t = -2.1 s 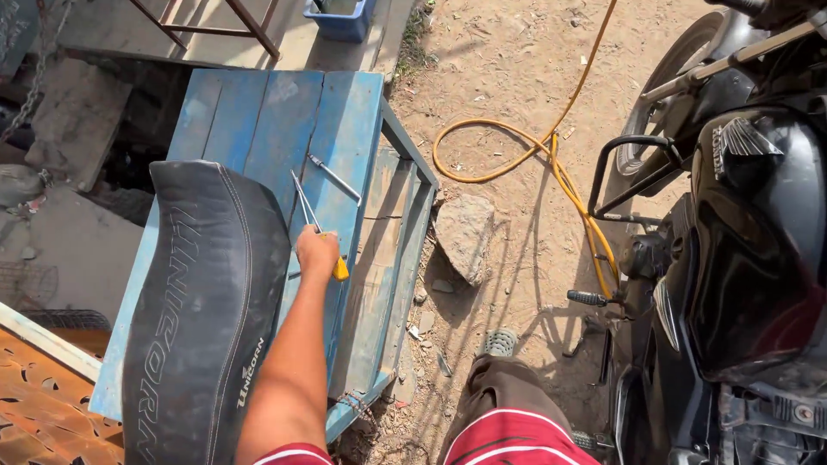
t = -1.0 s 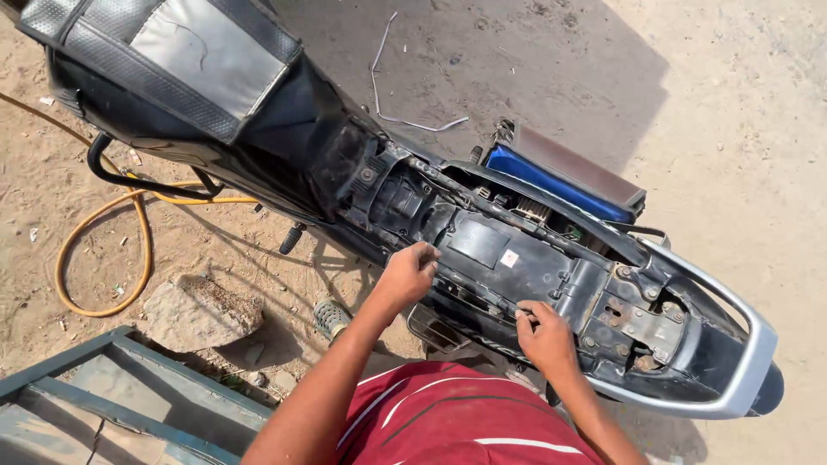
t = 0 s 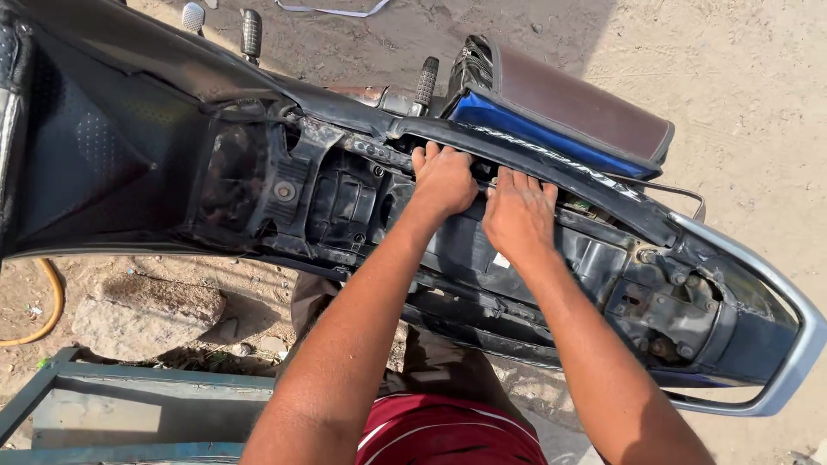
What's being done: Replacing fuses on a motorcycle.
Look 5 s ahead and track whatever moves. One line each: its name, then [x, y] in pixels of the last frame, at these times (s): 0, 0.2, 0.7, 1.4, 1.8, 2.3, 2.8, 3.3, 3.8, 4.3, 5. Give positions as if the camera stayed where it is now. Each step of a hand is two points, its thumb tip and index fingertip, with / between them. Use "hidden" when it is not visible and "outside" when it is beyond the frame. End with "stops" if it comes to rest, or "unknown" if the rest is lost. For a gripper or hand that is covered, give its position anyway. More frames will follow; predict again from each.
left hand: [466, 181]/[473, 161] [470, 183]/[465, 167] [466, 177]/[458, 168] [452, 191]/[455, 169] [466, 187]/[455, 168] [458, 189]/[454, 181] [444, 175]/[441, 176] [436, 194]/[448, 194] [424, 201]/[431, 178] [436, 213]/[436, 185] [434, 222]/[435, 181]
right hand: [487, 194]/[499, 166] [486, 189]/[494, 164] [488, 175]/[487, 168] [483, 182]/[484, 170] [483, 182]/[480, 171] [608, 315]/[610, 303] [517, 462]/[501, 448] [531, 390]/[531, 369] [505, 221]/[501, 204] [470, 196]/[492, 207] [478, 199]/[486, 192]

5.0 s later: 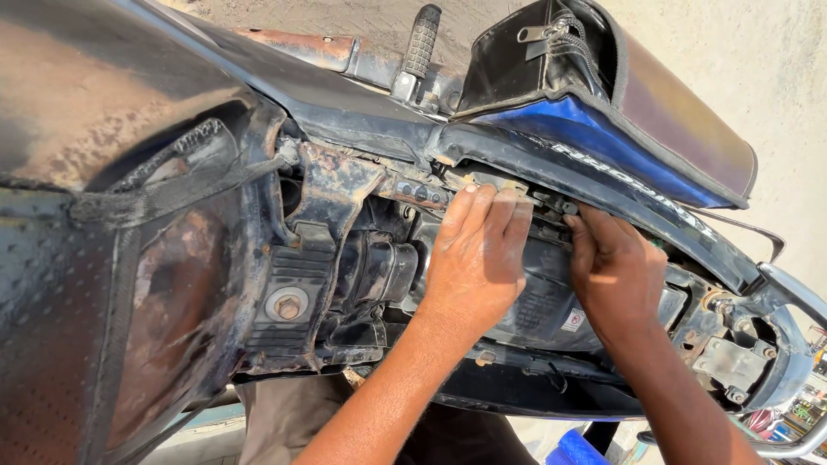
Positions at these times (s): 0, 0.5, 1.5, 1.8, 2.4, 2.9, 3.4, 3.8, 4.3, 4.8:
blue blade fuse: hidden hidden [559, 227] [559, 228] [582, 246] [694, 329] [745, 358] [745, 351] [771, 355] [750, 337]
left hand: [514, 255]/[526, 201] [538, 236]/[545, 211] [544, 238]/[546, 212] [537, 240]/[554, 207] [545, 236]/[553, 209] [552, 225]/[561, 201] [540, 215]/[545, 191] [537, 215]/[542, 190] [531, 213]/[535, 188] [527, 211]/[529, 187]
right hand: [569, 219]/[576, 207] [578, 237]/[585, 216] [565, 236]/[575, 221] [562, 228]/[568, 219] [583, 251]/[593, 241] [714, 337]/[703, 326] [758, 363]/[752, 360] [758, 363]/[745, 359] [788, 366]/[772, 337] [774, 348]/[734, 328]

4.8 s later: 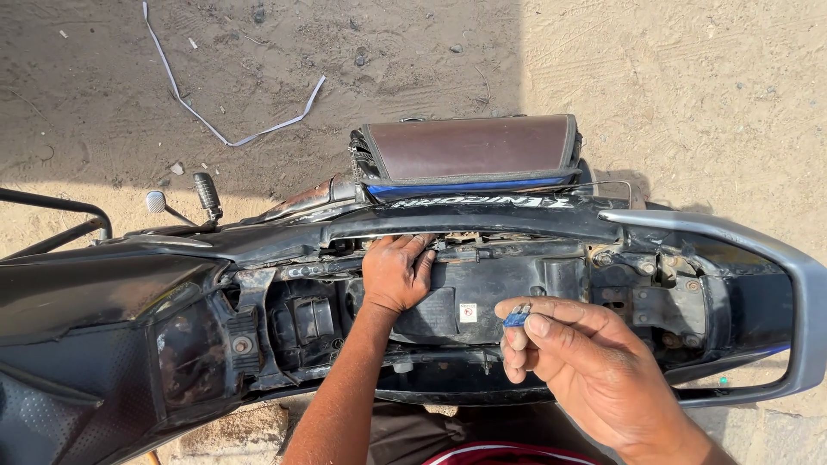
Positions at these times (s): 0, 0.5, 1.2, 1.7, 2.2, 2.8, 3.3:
blue blade fuse: [516, 318] [511, 316] [505, 303] [514, 299] [501, 308] [506, 314] [558, 348]
left hand: [432, 253]/[431, 234] [432, 253]/[430, 236] [431, 253]/[429, 236] [430, 256]/[427, 237] [429, 256]/[425, 239] [428, 260]/[426, 242] [421, 260]/[413, 234]
right hand: [541, 322]/[503, 312] [536, 332]/[503, 313] [527, 304]/[501, 294] [509, 316]/[500, 278] [489, 319]/[486, 288] [494, 317]/[500, 297] [546, 354]/[548, 333]

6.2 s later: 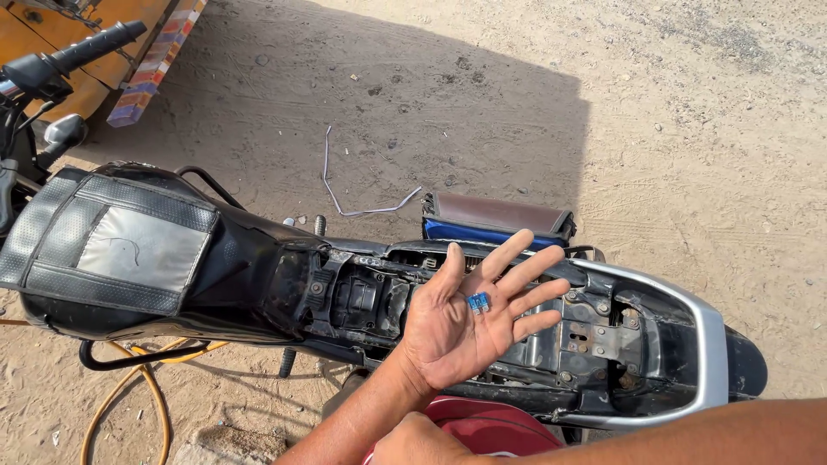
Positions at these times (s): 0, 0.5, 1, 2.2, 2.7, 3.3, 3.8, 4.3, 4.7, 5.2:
blue blade fuse: [478, 302] [467, 266] [465, 270] [457, 271] [434, 272] [435, 274] [443, 276] [444, 282] [445, 285] [450, 289]
green blade fuse: hidden hidden hidden hidden [465, 254] [468, 269] [462, 273] [475, 281] [479, 286] [477, 278]
left hand: [454, 241]/[533, 235] [443, 217]/[503, 205] [442, 217]/[499, 203] [426, 215]/[492, 202] [405, 221]/[472, 207] [410, 226]/[476, 214] [416, 224]/[485, 218] [418, 230]/[486, 225] [420, 232]/[491, 230] [427, 237]/[493, 237]

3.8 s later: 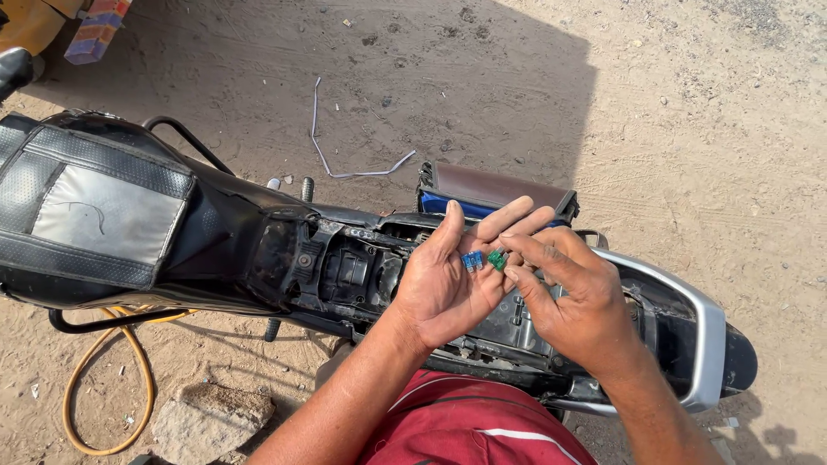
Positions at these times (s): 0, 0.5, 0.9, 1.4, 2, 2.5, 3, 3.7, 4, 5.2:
blue blade fuse: [473, 261] [472, 267] [474, 271] [476, 275] [476, 274] [492, 293] [497, 302] [501, 306] [502, 306] [509, 311]
green blade fuse: [498, 260] [505, 268] [506, 272] [504, 263] [495, 274] [498, 304] [501, 314] [501, 317] [504, 316] [506, 322]
left hand: [447, 199]/[527, 199] [449, 206]/[525, 207] [451, 209]/[531, 213] [455, 214]/[529, 220] [455, 215]/[531, 221] [475, 230]/[557, 245] [490, 242]/[576, 260] [499, 247]/[578, 263] [502, 245]/[582, 263] [506, 251]/[582, 267]
right hand: [512, 269]/[510, 237] [506, 276]/[509, 264] [508, 279]/[511, 268] [512, 274]/[508, 263] [496, 292]/[503, 264] [496, 315]/[498, 297] [500, 321]/[510, 307] [501, 323]/[511, 310] [502, 324]/[513, 310] [507, 329]/[516, 315]

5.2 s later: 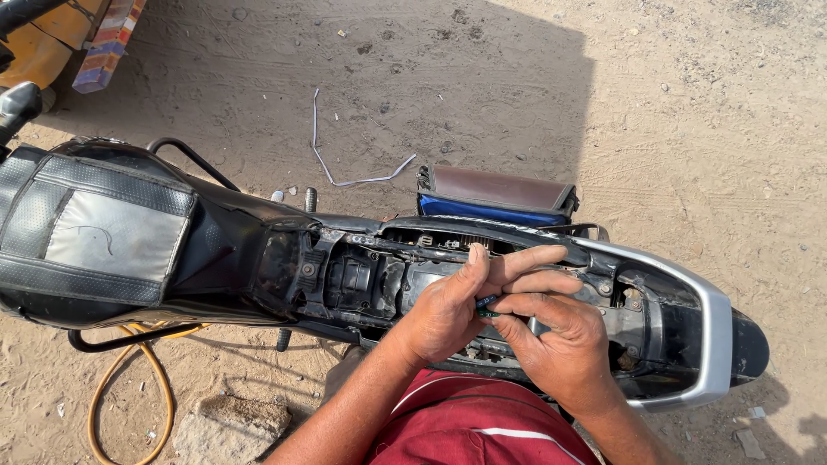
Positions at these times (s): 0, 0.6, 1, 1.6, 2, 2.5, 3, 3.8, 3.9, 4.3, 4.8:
blue blade fuse: [486, 301] [485, 302] [481, 303] [471, 303] [450, 296] [450, 293] [447, 291] [450, 280] stops
green blade fuse: [488, 313] [487, 313] [484, 315] [479, 312] [482, 311] [487, 283] [484, 281] [484, 272] stops
left hand: [476, 240]/[559, 253] [475, 244]/[556, 254] [467, 247]/[551, 255] [442, 245]/[524, 235] [409, 240]/[487, 222] [410, 239]/[482, 223] [410, 236]/[483, 219] [412, 226]/[486, 210] [412, 225]/[486, 209] [414, 223]/[487, 209] [419, 223]/[490, 210]
right hand: [490, 320]/[498, 305] [490, 322]/[495, 307] [488, 321]/[493, 306] [480, 321]/[481, 304] [481, 321]/[482, 309] [499, 291]/[478, 274] [502, 284]/[477, 268] [504, 277]/[479, 260] stops

